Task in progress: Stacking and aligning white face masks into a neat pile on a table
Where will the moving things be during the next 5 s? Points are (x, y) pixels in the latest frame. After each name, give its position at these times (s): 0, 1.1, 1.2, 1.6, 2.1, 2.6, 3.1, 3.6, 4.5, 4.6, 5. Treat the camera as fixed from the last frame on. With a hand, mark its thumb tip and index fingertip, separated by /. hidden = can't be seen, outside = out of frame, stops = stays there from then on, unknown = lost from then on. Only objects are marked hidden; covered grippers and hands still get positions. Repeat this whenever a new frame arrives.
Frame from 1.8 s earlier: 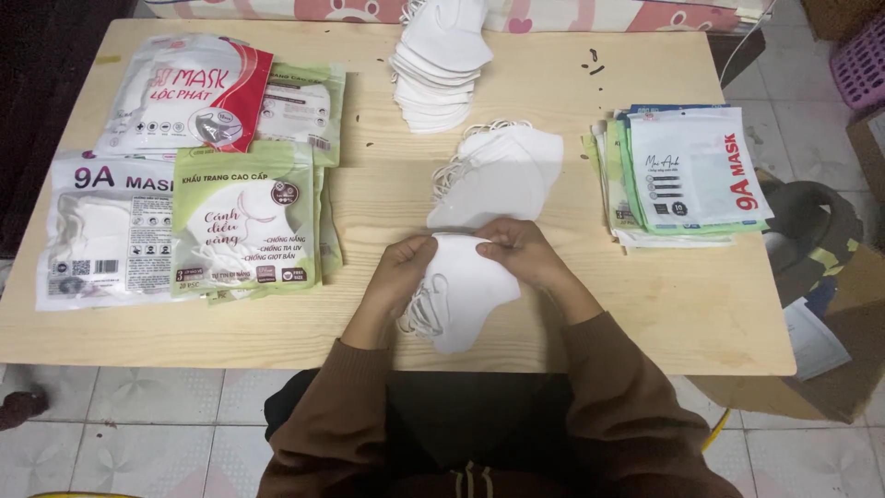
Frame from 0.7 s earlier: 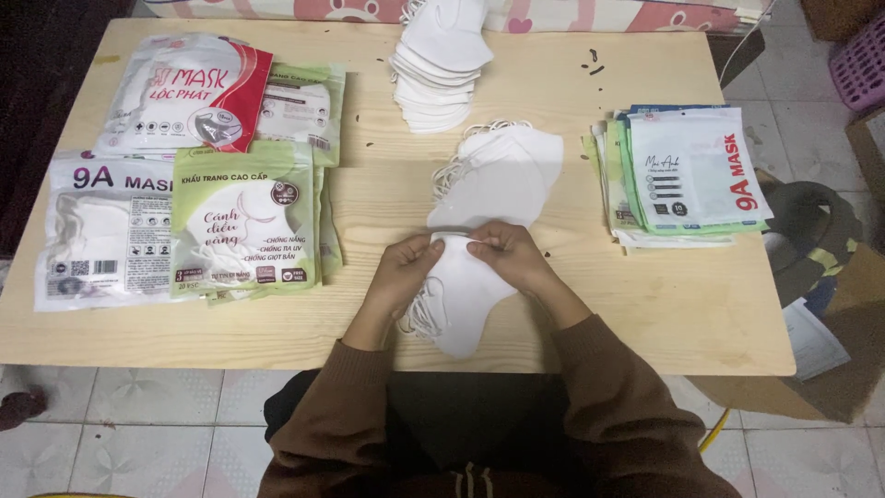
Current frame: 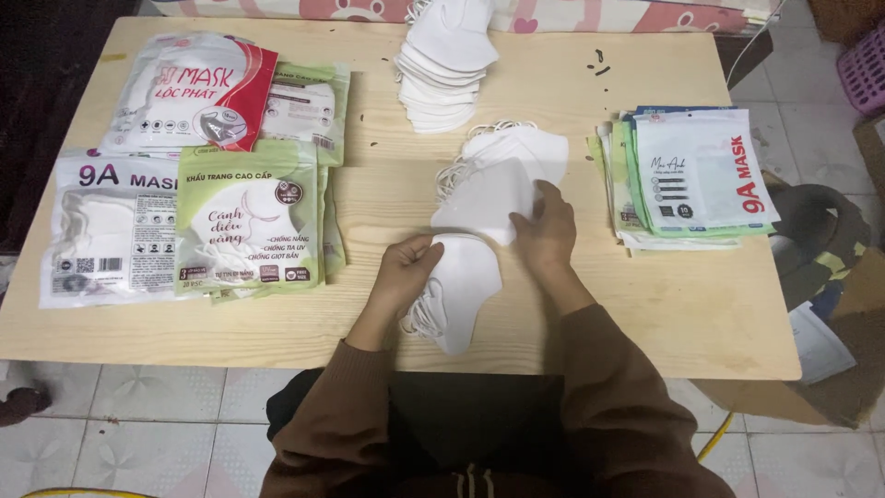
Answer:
white face mask: (487, 199) (467, 286) (466, 286) hidden hidden hidden hidden hidden hidden hidden hidden
white face mask: hidden (490, 194) (490, 194) (491, 197) (501, 191) (468, 284) (464, 288) hidden hidden hidden hidden
white face mask: hidden hidden hidden hidden hidden (492, 190) (492, 190) (494, 194) (473, 289) (467, 290) hidden
right hand: (514, 219)/(541, 186) (480, 247)/(477, 238) (480, 248)/(478, 240) (514, 208)/(539, 188) (551, 184)/(554, 181) (483, 241)/(480, 234) (478, 248)/(475, 242) (522, 207)/(550, 182) (475, 245)/(475, 237) (471, 249)/(468, 240) (519, 203)/(548, 179)

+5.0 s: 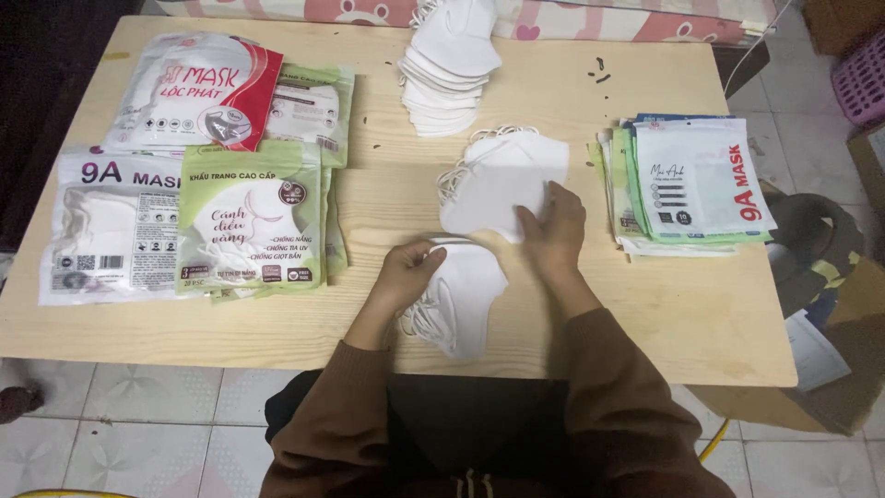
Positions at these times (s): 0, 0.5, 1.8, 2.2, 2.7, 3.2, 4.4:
stack of white face masks: (458, 293) (461, 293) (445, 287) (462, 301) (465, 310) (455, 300) (445, 298)
white face mask: (495, 199) (500, 195) (446, 271) hidden hidden hidden hidden
white face mask: hidden hidden (488, 178) (485, 199) (496, 200) (506, 196) (477, 282)
left hand: (439, 251)/(444, 255) (443, 247)/(445, 244) (399, 227)/(413, 216) (457, 257)/(461, 259) (445, 275)/(452, 267) (441, 263)/(442, 251) (413, 245)/(429, 237)
right hand: (522, 208)/(551, 185) (539, 188)/(544, 183) (525, 202)/(535, 191) (518, 201)/(532, 182) (543, 189)/(549, 185) (539, 204)/(552, 198) (503, 238)/(502, 227)

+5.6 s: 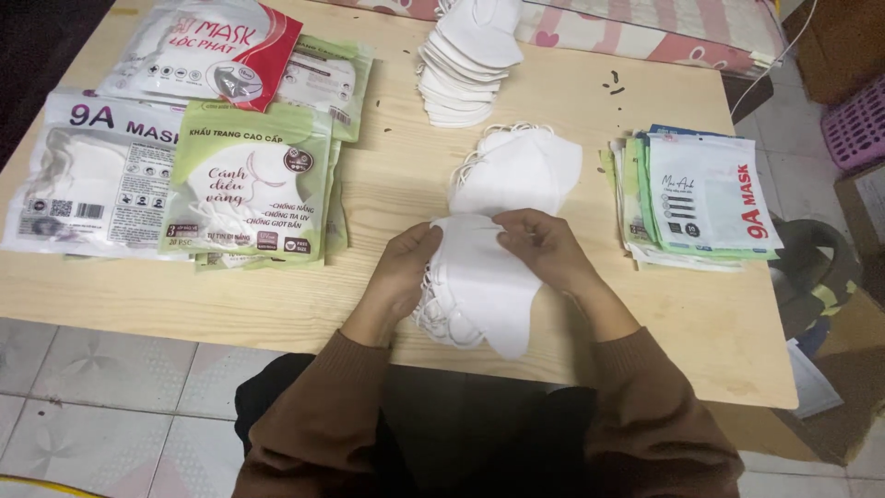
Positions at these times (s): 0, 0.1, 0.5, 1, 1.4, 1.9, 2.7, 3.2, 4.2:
white face mask: hidden hidden hidden hidden hidden (507, 179) (503, 187) (505, 186) (490, 286)
left hand: (438, 229)/(454, 226) (443, 230)/(459, 228) (452, 234)/(467, 234) (462, 242)/(476, 246) (448, 235)/(462, 237) stops
right hand: (503, 238)/(499, 219) (492, 243)/(491, 221) (481, 252)/(482, 226) (482, 247)/(480, 235) (487, 255)/(489, 229) (508, 228)/(507, 226) (540, 197)/(555, 188) (539, 204)/(550, 192) (518, 246)/(514, 241)

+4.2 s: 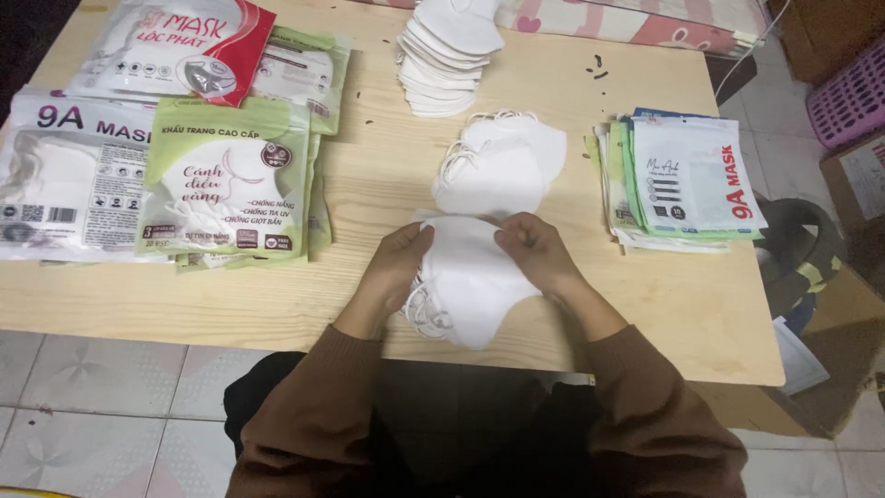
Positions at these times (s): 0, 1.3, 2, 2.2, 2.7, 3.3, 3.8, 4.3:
white face mask: (489, 181) (489, 181) (494, 182) (495, 182) (518, 185) (470, 287) hidden hidden
white face mask: hidden hidden hidden hidden hidden (496, 174) (493, 182) (532, 175)
left hand: (431, 228)/(441, 227) (426, 225)/(440, 226) (433, 235)/(438, 227) (440, 249)/(427, 205) (445, 249)/(452, 240) (446, 240)/(450, 244) (446, 241)/(451, 242) (440, 232)/(440, 224)
right hand: (504, 235)/(501, 230) (481, 232)/(480, 225) (524, 201)/(554, 174) (526, 202)/(553, 171) (571, 162)/(575, 156) (471, 234)/(470, 226) (519, 202)/(544, 179) (584, 157)/(587, 152)

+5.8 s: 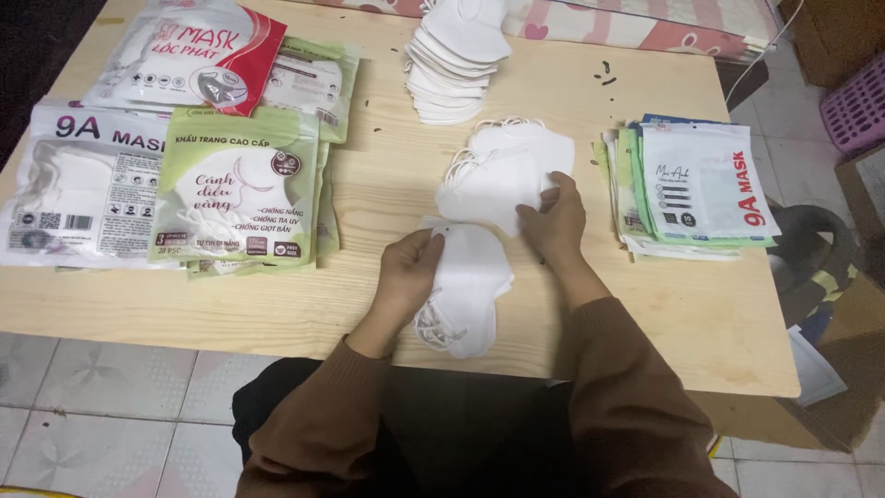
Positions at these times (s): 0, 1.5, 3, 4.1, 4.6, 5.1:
white face mask: (494, 192) (469, 284) hidden hidden hidden hidden
white face mask: hidden (492, 189) (472, 285) hidden hidden hidden
white face mask: hidden hidden (489, 180) (490, 271) (478, 284) hidden
right hand: (523, 208)/(555, 177) (528, 195)/(543, 177) (508, 206)/(511, 197) (501, 228)/(497, 215) (488, 216)/(487, 215) (524, 190)/(528, 184)

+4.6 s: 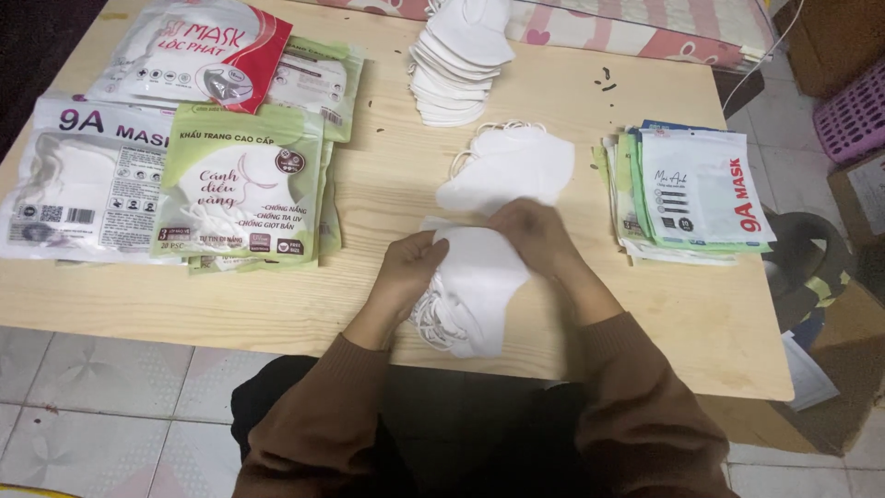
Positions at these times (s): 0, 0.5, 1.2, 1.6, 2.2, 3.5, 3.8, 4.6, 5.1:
stack of white face masks: (473, 288) (470, 288) (473, 291) (454, 270) (399, 233) (415, 241) (440, 261) (428, 246) (453, 269)
white face mask: (488, 183) (487, 190) (488, 284) hidden hidden hidden hidden hidden hidden
white face mask: hidden hidden hidden hidden (476, 300) (526, 206) (478, 287) hidden hidden
white face mask: hidden hidden hidden hidden hidden hidden hidden (504, 220) (512, 202)
left hand: (445, 239)/(454, 236) (446, 238)/(454, 233) (446, 240)/(453, 236) (417, 220)/(420, 210) (340, 201)/(345, 185) (384, 212)/(387, 195) (429, 230)/(435, 213) (401, 225)/(406, 198) (428, 232)/(432, 209)
right hand: (492, 217)/(491, 217) (527, 192)/(532, 186) (495, 241)/(490, 231) (499, 213)/(494, 204) (449, 269)/(474, 213) (587, 167)/(589, 159) (474, 243)/(481, 227) (531, 198)/(534, 190) (530, 214)/(543, 197)

